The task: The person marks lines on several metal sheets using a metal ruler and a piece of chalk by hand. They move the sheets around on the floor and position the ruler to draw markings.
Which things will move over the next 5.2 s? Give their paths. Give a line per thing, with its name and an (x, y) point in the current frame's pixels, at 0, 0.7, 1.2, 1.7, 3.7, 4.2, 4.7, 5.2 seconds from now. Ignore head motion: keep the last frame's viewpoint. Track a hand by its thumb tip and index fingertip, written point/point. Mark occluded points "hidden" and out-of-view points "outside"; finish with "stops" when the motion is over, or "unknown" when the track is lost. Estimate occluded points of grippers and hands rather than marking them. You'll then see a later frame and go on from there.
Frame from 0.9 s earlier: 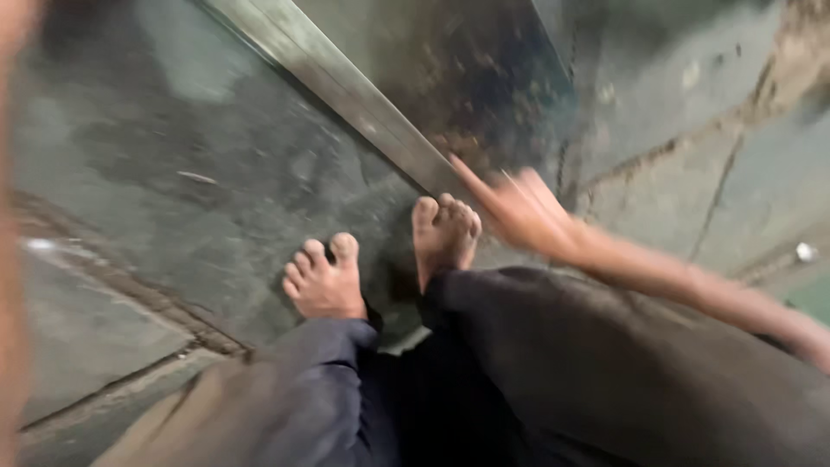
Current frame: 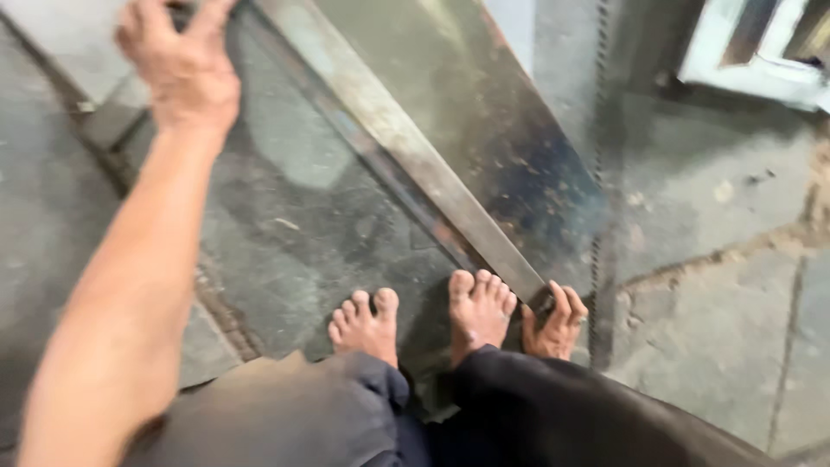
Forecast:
L-shaped steel ruler: (383, 119) (389, 148) (383, 149) (382, 111) (395, 105) (401, 105) (407, 134) (399, 161)
right hand: (523, 307)/(553, 283) (519, 312)/(547, 288) (524, 316)/(543, 289) (554, 294)/(581, 264) (521, 271)/(552, 244) (509, 309)/(536, 288) (491, 320)/(522, 301) (484, 323)/(515, 302)

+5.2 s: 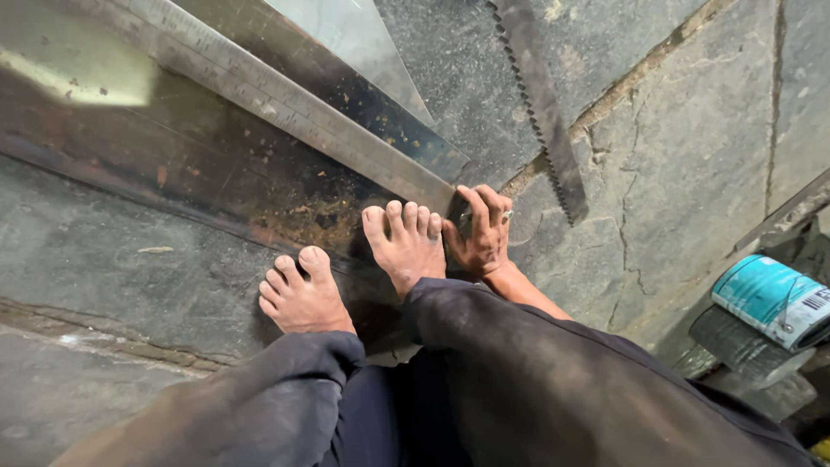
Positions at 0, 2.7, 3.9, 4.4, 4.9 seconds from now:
L-shaped steel ruler: (253, 88) (212, 57) outside (219, 10) (212, 42)
left hand: (292, 251)/(292, 257) (220, 165)/(165, 127) outside unknown
right hand: (444, 222)/(464, 188) outside (465, 200)/(484, 165) (463, 204)/(481, 171) (449, 211)/(468, 176)

